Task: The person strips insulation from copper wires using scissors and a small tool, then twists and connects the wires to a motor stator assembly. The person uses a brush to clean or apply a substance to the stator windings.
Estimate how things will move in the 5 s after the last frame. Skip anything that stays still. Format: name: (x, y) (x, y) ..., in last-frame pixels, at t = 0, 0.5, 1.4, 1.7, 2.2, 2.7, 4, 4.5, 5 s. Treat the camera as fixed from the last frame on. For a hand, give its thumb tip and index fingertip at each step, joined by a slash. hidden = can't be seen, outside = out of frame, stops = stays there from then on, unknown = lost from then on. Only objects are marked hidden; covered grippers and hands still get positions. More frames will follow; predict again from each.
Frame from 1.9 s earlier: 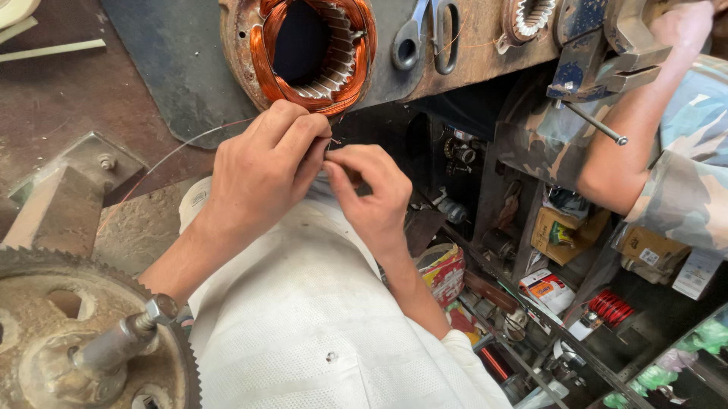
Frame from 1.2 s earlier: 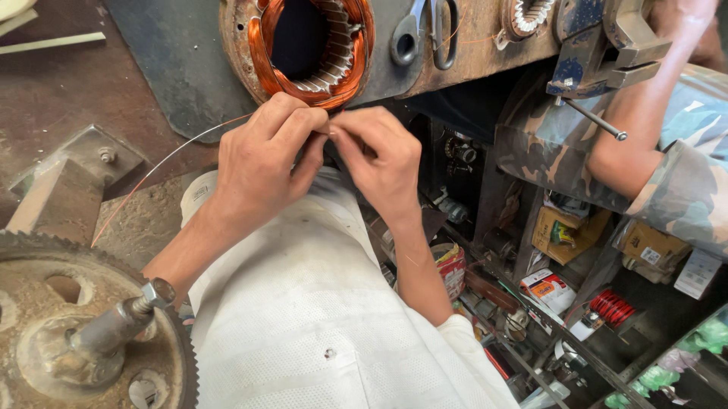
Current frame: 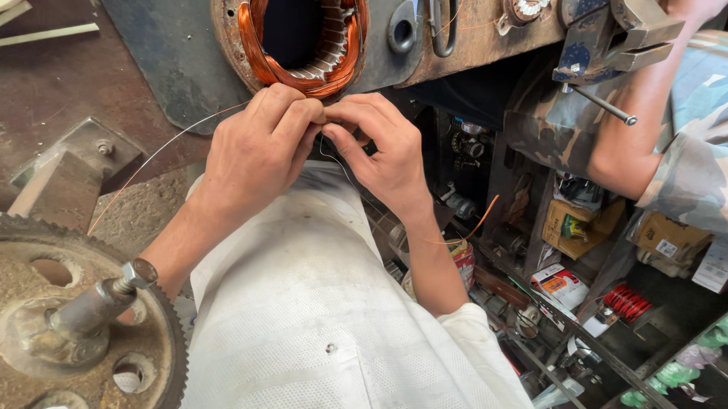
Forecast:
thin copper wire strand: (336, 161) (329, 123) (320, 123) (323, 130) stops
right hand: (329, 130)/(335, 113) (341, 149)/(339, 124) (322, 125)/(322, 115) (327, 134)/(334, 131) (324, 144)/(333, 141) (327, 140)/(325, 132) (325, 128)/(329, 124) (327, 126)/(330, 118) (331, 123)/(337, 119)

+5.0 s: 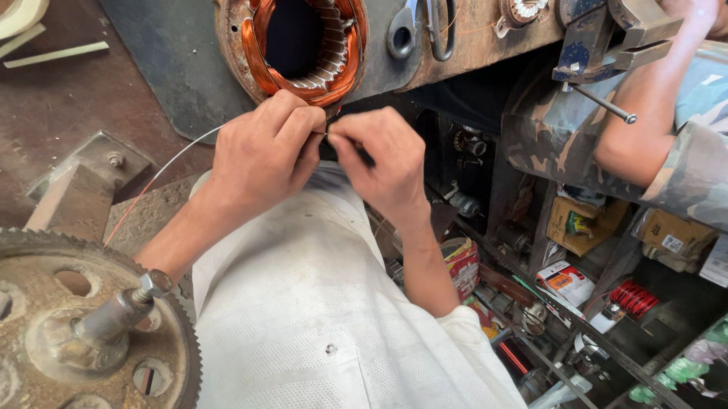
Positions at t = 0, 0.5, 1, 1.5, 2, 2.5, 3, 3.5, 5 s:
blue-bladed scissors: (421, 23) (421, 23) (421, 23) (421, 23) (421, 23) (534, 64) (386, 205) (374, 160) (454, 66)
red lead wire: hidden hidden hidden (292, 132) (322, 135) hidden hidden hidden (322, 151)
thin copper wire strand: (326, 133) (325, 131) (328, 140) (351, 132) (396, 138) (411, 144) (373, 135) (363, 126) hidden
left hand: (315, 133)/(316, 122) (314, 133)/(316, 118) (315, 134)/(319, 119) (312, 167)/(311, 138) (311, 159)/(336, 132) (345, 136)/(336, 124) (326, 128)/(318, 112) (317, 135)/(308, 118) (328, 157)/(314, 147)
right hand: (332, 129)/(337, 125) (338, 130)/(338, 125) (332, 129)/(339, 121) (412, 126)/(405, 117) (411, 43)/outside (473, 163)/(497, 89) (391, 266)/(388, 198) (358, 225)/(376, 153) (447, 91)/(454, 69)

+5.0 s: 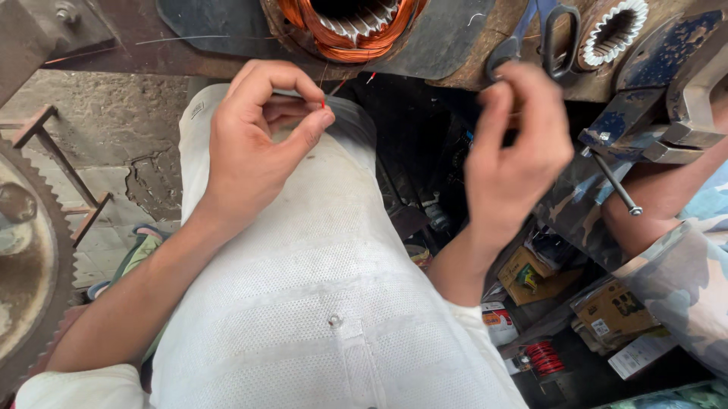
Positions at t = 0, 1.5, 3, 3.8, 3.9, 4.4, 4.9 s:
red lead wire: (323, 105) (362, 103) (398, 146) (403, 139) (382, 78) (360, 92) (378, 77)
cream insulating sleeve: hidden (376, 119) (373, 114) (368, 94) (372, 99) (377, 120) (358, 87)
left hand: (327, 115)/(315, 95) (341, 101)/(341, 85) (350, 97)/(343, 81) (341, 85)/(350, 76) (345, 83)/(349, 73) (345, 85)/(356, 76) (346, 79)/(362, 74)
right hand: (485, 95)/(502, 73) (369, 129)/(385, 119) (356, 117)/(380, 99) (354, 104)/(374, 81) (359, 97)/(373, 80) (367, 116)/(372, 101) (366, 95)/(368, 79)

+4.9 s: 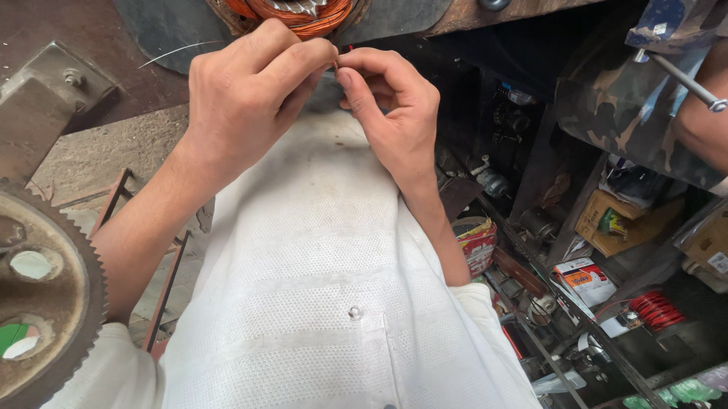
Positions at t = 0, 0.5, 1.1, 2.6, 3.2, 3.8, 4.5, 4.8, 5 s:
red lead wire: (350, 50) (355, 89) (360, 131) (390, 93) (374, 92) (359, 29) (367, 80) (351, 30) (353, 47)
cream insulating sleeve: (337, 67) hidden hidden (356, 68) (336, 62) (329, 62) (318, 56) (314, 55) (311, 58)
left hand: (315, 62)/(325, 52) (317, 67)/(321, 56) (322, 59)/(323, 53) (313, 66)/(318, 52) (314, 65)/(322, 48) (310, 61)/(309, 47) (302, 59)/(300, 41) stops
right hand: (346, 73)/(345, 56) (330, 74)/(337, 61) (346, 61)/(337, 59) (347, 74)/(353, 55) (338, 75)/(341, 56) (330, 75)/(337, 56) (318, 67)/(322, 49) (314, 66)/(319, 46) (313, 62)/(318, 45)

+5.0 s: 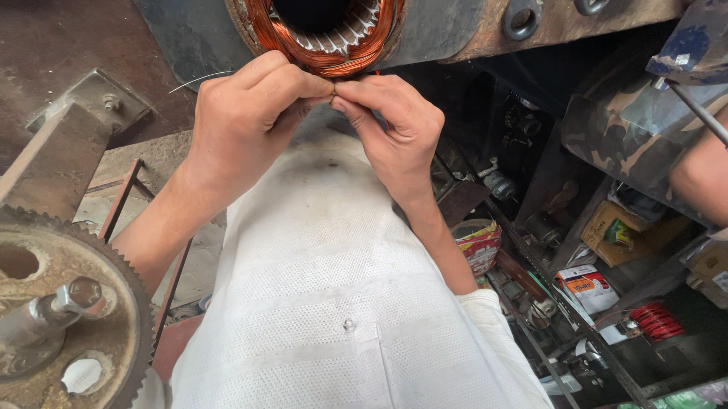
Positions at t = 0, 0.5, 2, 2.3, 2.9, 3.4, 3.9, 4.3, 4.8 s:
red lead wire: (376, 86) (378, 120) (384, 195) (396, 196) (440, 147) (441, 145) (463, 114) (460, 115) (461, 85)
cream insulating sleeve: (333, 95) (352, 107) (326, 167) stops
cream insulating sleeve: hidden hidden (455, 122) hidden hidden hidden hidden (481, 99) (451, 92)
left hand: (322, 94)/(320, 87) (299, 90)/(311, 77) (338, 206)/(351, 195) (440, 107)/(488, 76) (427, 129)/(476, 104) (459, 99)/(492, 72) (471, 96)/(469, 78) (454, 76)/(453, 73) (452, 83)/(448, 78)
right hand: (335, 99)/(341, 84) (344, 115)/(354, 84) (452, 132)/(437, 98) (469, 121)/(440, 119) (464, 122)/(466, 96) (476, 95)/(463, 77) (464, 97)/(459, 77) (477, 105)/(487, 92) (451, 102)/(464, 87)

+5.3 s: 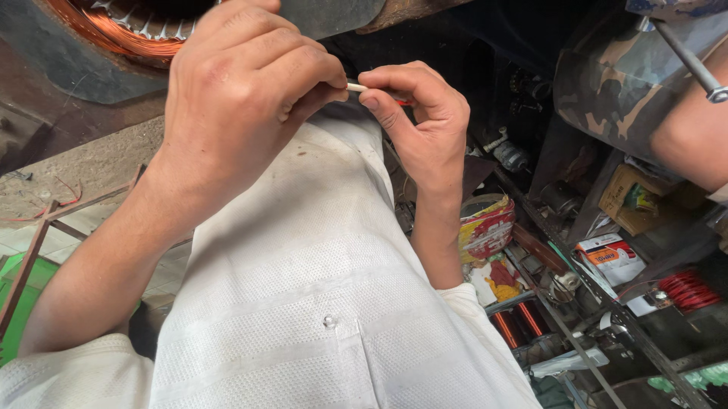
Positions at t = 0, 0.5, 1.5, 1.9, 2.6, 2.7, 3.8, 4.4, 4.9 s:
red lead wire: (404, 103) (346, 88) (343, 110) (342, 119) (275, 133) (257, 127) (190, 186) (207, 124) (213, 156)
cream insulating sleeve: (47, 248) (47, 248) (47, 248) (47, 248) (47, 248) (47, 248) (17, 256) (12, 240) (7, 226)
cream insulating sleeve: (357, 87) (351, 92) (345, 85) (349, 76) (274, 72) (263, 79) (134, 138) (237, 118) (118, 108)
left hand: (333, 90)/(322, 82) (322, 94)/(314, 81) (327, 93)/(310, 81) (305, 94)/(303, 64) (82, 176)/(55, 152) (124, 181)/(87, 149) (148, 144)/(114, 145) (123, 155)/(104, 129) (129, 141)/(89, 125)
right hand: (358, 96)/(365, 75) (352, 97)/(360, 77) (344, 95)/(347, 64) (361, 89)/(373, 63) (301, 69)/(284, 42) (289, 81)/(266, 61) (170, 154)/(135, 141) (242, 116)/(234, 111) (165, 113)/(123, 92)

